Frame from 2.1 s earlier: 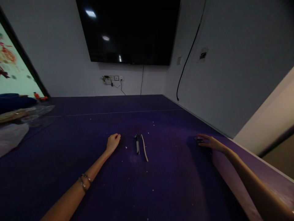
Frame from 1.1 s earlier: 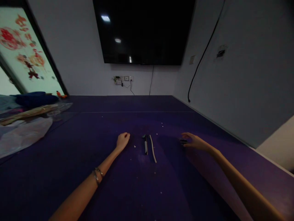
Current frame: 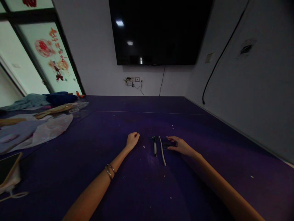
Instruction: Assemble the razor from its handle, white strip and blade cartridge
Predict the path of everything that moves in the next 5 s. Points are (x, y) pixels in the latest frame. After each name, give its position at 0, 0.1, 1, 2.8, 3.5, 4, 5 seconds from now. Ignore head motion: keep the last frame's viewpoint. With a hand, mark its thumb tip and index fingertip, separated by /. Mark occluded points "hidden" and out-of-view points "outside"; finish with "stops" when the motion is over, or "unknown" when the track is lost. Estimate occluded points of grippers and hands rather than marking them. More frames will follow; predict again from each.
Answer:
black and silver razor handle: (155, 147) (155, 147) (155, 147) (143, 141) (143, 142) (143, 142) (154, 136)
white toothbrush: (162, 150) (162, 150) (162, 150) (162, 150) (162, 150) (162, 150) (165, 141)
small dark razor head: (154, 138) (154, 138) (154, 138) (148, 134) (148, 134) (156, 130) (156, 130)
left hand: (139, 134)/(138, 139) (138, 133)/(138, 138) (138, 137)/(138, 133) (146, 131)/(146, 138) (147, 133)/(146, 139) (148, 131)/(147, 138) (159, 135)/(157, 133)
right hand: (169, 147)/(167, 139) (173, 143)/(171, 138) (180, 143)/(177, 139) (180, 144)/(177, 139) (180, 144)/(177, 139) (180, 144)/(177, 140) (167, 148)/(169, 154)

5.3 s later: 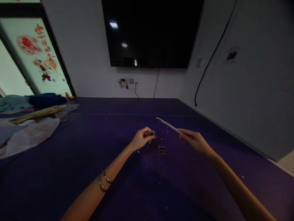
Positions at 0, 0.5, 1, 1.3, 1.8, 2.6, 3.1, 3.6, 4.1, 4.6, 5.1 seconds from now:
black and silver razor handle: (151, 136) (151, 140) (151, 142) (152, 141) (151, 143) (153, 142) (151, 143) (152, 141) (151, 142) (153, 142) (149, 137)
white toothbrush: (171, 126) (167, 136) (167, 138) (172, 135) (167, 140) (170, 137) (167, 140) (170, 137) (168, 140) (170, 136) (169, 131)
left hand: (155, 137)/(153, 136) (155, 143)/(152, 142) (156, 145)/(154, 144) (156, 145)/(153, 143) (156, 146)/(154, 145) (157, 146)/(154, 144) (157, 146)/(154, 144) (156, 145)/(153, 143) (157, 145)/(154, 144) (157, 145)/(153, 143) (150, 135)/(153, 137)
right hand: (181, 134)/(176, 131) (176, 138)/(172, 136) (179, 138)/(174, 136) (182, 137)/(177, 135) (179, 139)/(174, 138) (180, 139)/(175, 136) (178, 140)/(173, 137) (179, 140)/(174, 137) (178, 140)/(173, 137) (179, 139)/(175, 136) (176, 137)/(171, 136)

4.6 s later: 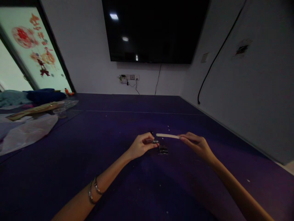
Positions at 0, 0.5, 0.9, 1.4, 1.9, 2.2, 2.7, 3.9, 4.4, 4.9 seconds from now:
black and silver razor handle: (154, 142) (150, 137) stops
white toothbrush: (172, 136) (172, 131) (172, 138) (168, 138) (167, 138) (165, 139) (165, 150) (160, 149) (160, 145) (176, 129)
left hand: (158, 147)/(154, 144) (151, 135)/(154, 137) (152, 136)/(154, 137) (153, 139)/(155, 138) (151, 136)/(152, 136) (152, 136)/(153, 136) (152, 137)/(153, 136) (153, 137)/(153, 136) (153, 137)/(153, 137) (155, 139)/(155, 137)
right hand: (182, 140)/(178, 137) (179, 138)/(173, 137) (174, 147)/(172, 146) (176, 148)/(169, 139) (172, 146)/(167, 138) (170, 149)/(165, 139) (166, 157)/(163, 146) (161, 158)/(160, 147) (159, 157)/(159, 146) (179, 133)/(173, 137)

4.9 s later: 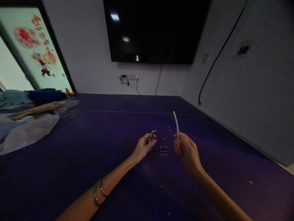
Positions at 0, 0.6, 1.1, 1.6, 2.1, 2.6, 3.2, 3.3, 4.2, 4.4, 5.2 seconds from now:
black and silver razor handle: (151, 138) (152, 141) (153, 143) (153, 145) (155, 147) (156, 149) (157, 142) (158, 144) (156, 144) (156, 142) (152, 139)
white toothbrush: (177, 129) (172, 135) (169, 137) (173, 138) (173, 136) (169, 138) (173, 135) (173, 138) (175, 143) (178, 142) (177, 135)
left hand: (157, 139)/(156, 137) (156, 139)/(155, 140) (158, 141)/(157, 142) (158, 142)/(158, 142) (159, 141)/(161, 143) (159, 141)/(162, 144) (161, 144)/(161, 144) (162, 145)/(163, 145) (160, 146)/(160, 144) (160, 145)/(159, 143) (156, 138)/(156, 136)
right hand: (180, 133)/(175, 138) (177, 137)/(179, 143) (177, 139)/(178, 144) (178, 139)/(180, 145) (177, 138)/(178, 142) (176, 139)/(175, 142) (180, 138)/(181, 143) (182, 140)/(183, 146) (184, 143)/(184, 147) (187, 142)/(186, 146) (185, 140)/(184, 142)

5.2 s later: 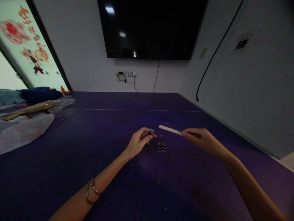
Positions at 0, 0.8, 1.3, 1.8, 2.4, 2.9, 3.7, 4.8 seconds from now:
black and silver razor handle: (149, 136) (148, 141) (149, 141) (150, 142) (150, 141) (149, 139) (149, 139) (156, 153)
white toothbrush: (174, 131) (155, 150) (155, 147) (160, 142) (157, 149) (160, 146) (165, 142) (163, 135)
left hand: (152, 136)/(153, 133) (153, 136)/(152, 134) (154, 136)/(153, 134) (155, 137)/(153, 135) (154, 137)/(153, 134) (153, 135)/(153, 134) (150, 139)/(157, 136) (160, 145)/(159, 149)
right hand: (182, 136)/(181, 139) (157, 156)/(154, 163) (155, 153)/(153, 159) (159, 152)/(156, 157) (157, 156)/(154, 161) (160, 153)/(155, 156) (170, 142)/(172, 148) (168, 137)/(166, 138)

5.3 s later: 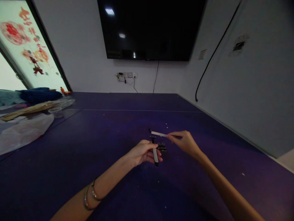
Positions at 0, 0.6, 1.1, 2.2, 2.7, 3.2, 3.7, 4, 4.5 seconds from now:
black and silver razor handle: (155, 152) (155, 153) (155, 154) (154, 153) (149, 142) (147, 140) stops
white toothbrush: (163, 135) (163, 136) (165, 136) (164, 136) (170, 128) (163, 154) (159, 163) stops
left hand: (159, 145)/(158, 147) (158, 147)/(157, 148) (159, 147)/(158, 148) (159, 146)/(157, 146) (154, 139)/(153, 136) (153, 136)/(151, 134) (153, 138)/(151, 135) (153, 138)/(152, 136) (150, 137)/(150, 135)
right hand: (168, 136)/(166, 139) (168, 137)/(167, 139) (168, 136)/(167, 138) (169, 137)/(168, 140) (172, 132)/(170, 135) (161, 148)/(165, 155) (158, 156)/(160, 162) (156, 153)/(161, 161) (165, 145)/(163, 146)

